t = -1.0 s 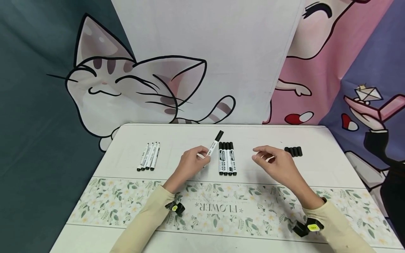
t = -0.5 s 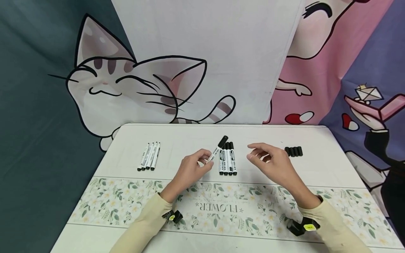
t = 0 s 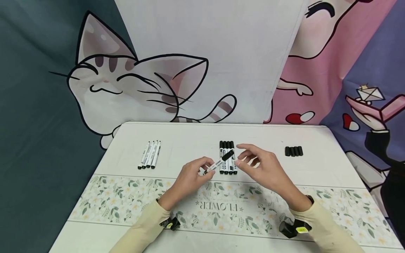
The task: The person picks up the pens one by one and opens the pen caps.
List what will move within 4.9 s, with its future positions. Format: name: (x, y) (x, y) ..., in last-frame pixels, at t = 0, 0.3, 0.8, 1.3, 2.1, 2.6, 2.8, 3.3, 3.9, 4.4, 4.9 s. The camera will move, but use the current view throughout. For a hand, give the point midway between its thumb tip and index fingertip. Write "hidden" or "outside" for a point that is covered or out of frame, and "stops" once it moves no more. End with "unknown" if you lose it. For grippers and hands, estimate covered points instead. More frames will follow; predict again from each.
white marker pen: (216, 164) (217, 170) (218, 171) (218, 172) (218, 174) (218, 176) (217, 175) (214, 174) (202, 162) (175, 150) (153, 146)
black marker cap: (228, 155) (230, 162) (231, 165) (232, 164) (231, 167) (232, 169) (232, 169) (237, 163) (246, 158) (254, 155) (261, 152)
left hand: (214, 169) (215, 173) (216, 175) (221, 175) (221, 178) (222, 178) (222, 177) (217, 175) (201, 165) (175, 153) (151, 148)
right hand: (236, 154) (230, 159) (227, 165) (229, 164) (228, 169) (228, 172) (229, 172) (235, 165) (246, 161) (255, 157) (263, 155)

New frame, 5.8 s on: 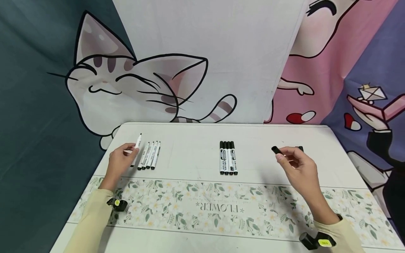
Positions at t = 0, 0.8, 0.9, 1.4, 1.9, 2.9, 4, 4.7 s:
white marker pen: (137, 148) (138, 154) (138, 153) (139, 155) (139, 155) hidden (139, 157) (139, 157)
black marker cap: (276, 150) (293, 147) (293, 147) (297, 146) (305, 144) (314, 136) (307, 147) (305, 150)
left hand: (135, 147) (136, 152) (136, 153) (137, 153) (135, 152) (159, 147) (188, 161) (204, 156)
right hand: (279, 154) (296, 150) (296, 150) (300, 149) (307, 146) (315, 138) (312, 148) (310, 149)

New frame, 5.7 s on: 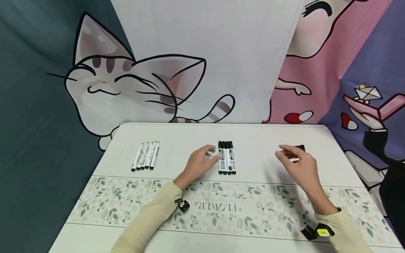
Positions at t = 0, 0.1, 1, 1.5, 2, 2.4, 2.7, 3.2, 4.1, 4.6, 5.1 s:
white marker pen: (220, 160) (220, 160) (220, 158) (219, 158) (218, 157) (213, 154) (209, 153) (202, 164) (205, 177) stops
black marker cap: (220, 145) (220, 145) (219, 144) (219, 144) (220, 145) (217, 143) (218, 141) (217, 154) (221, 171) (225, 169) (224, 172)
left hand: (217, 152) (219, 153) (221, 158) (220, 159) (216, 163) (208, 164) (206, 160) (200, 166) (203, 180) (209, 179) (209, 182)
right hand: (279, 150) (275, 152) (252, 163) (243, 165) (238, 164) (239, 161) (238, 158) (232, 155) (218, 173) (222, 171) (222, 175)

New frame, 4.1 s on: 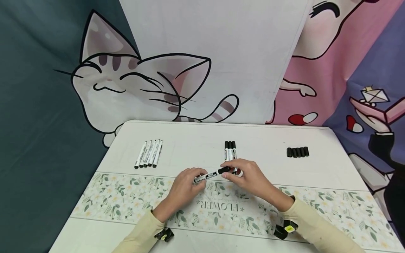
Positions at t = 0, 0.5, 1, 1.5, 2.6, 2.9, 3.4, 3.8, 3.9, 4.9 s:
white marker pen: (208, 176) (210, 176) (210, 178) (211, 178) (211, 178) (210, 177) (202, 174) (191, 163) (185, 160) (149, 142)
black marker cap: (224, 170) (229, 169) (227, 172) (227, 174) (228, 173) (231, 170) (239, 163) (244, 160) (245, 159) (257, 152)
left hand: (206, 179) (212, 178) (211, 181) (212, 181) (212, 182) (210, 180) (202, 175) (189, 167) (183, 165) (146, 146)
right hand: (221, 172) (225, 171) (225, 175) (225, 176) (226, 176) (229, 173) (238, 167) (243, 162) (245, 160) (260, 154)

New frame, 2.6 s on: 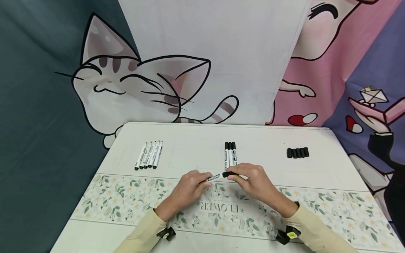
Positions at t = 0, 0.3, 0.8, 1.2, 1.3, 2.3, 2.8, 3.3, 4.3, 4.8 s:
white marker pen: (211, 179) (210, 178) (202, 174) (191, 164) (185, 161) (149, 144) (138, 145) (136, 149) (138, 153) (138, 153)
black marker cap: (228, 174) (231, 171) (239, 164) (244, 161) (245, 159) (257, 152) (265, 150) (273, 145) (288, 140) (297, 137)
left hand: (213, 183) (210, 181) (203, 176) (189, 168) (183, 166) (146, 147) (135, 146) (133, 150) (135, 155) (135, 154)
right hand: (226, 176) (229, 174) (238, 167) (242, 162) (245, 161) (260, 155) (268, 153) (276, 149) (291, 143) (300, 140)

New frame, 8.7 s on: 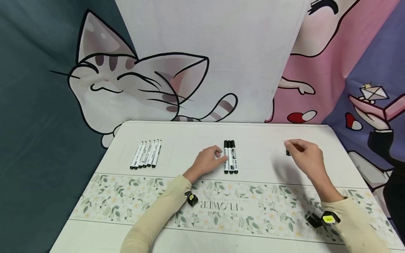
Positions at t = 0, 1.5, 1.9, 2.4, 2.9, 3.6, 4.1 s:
white marker pen with black cap: (226, 157) (225, 155) (222, 154) (223, 151) (223, 154) (222, 167) (221, 172)
left hand: (225, 155) (224, 158) (220, 161) (220, 157) (221, 159) (219, 171) (218, 175)
right hand: (287, 142) (251, 155) (251, 154) (252, 154) (251, 150) (237, 158) (231, 168)

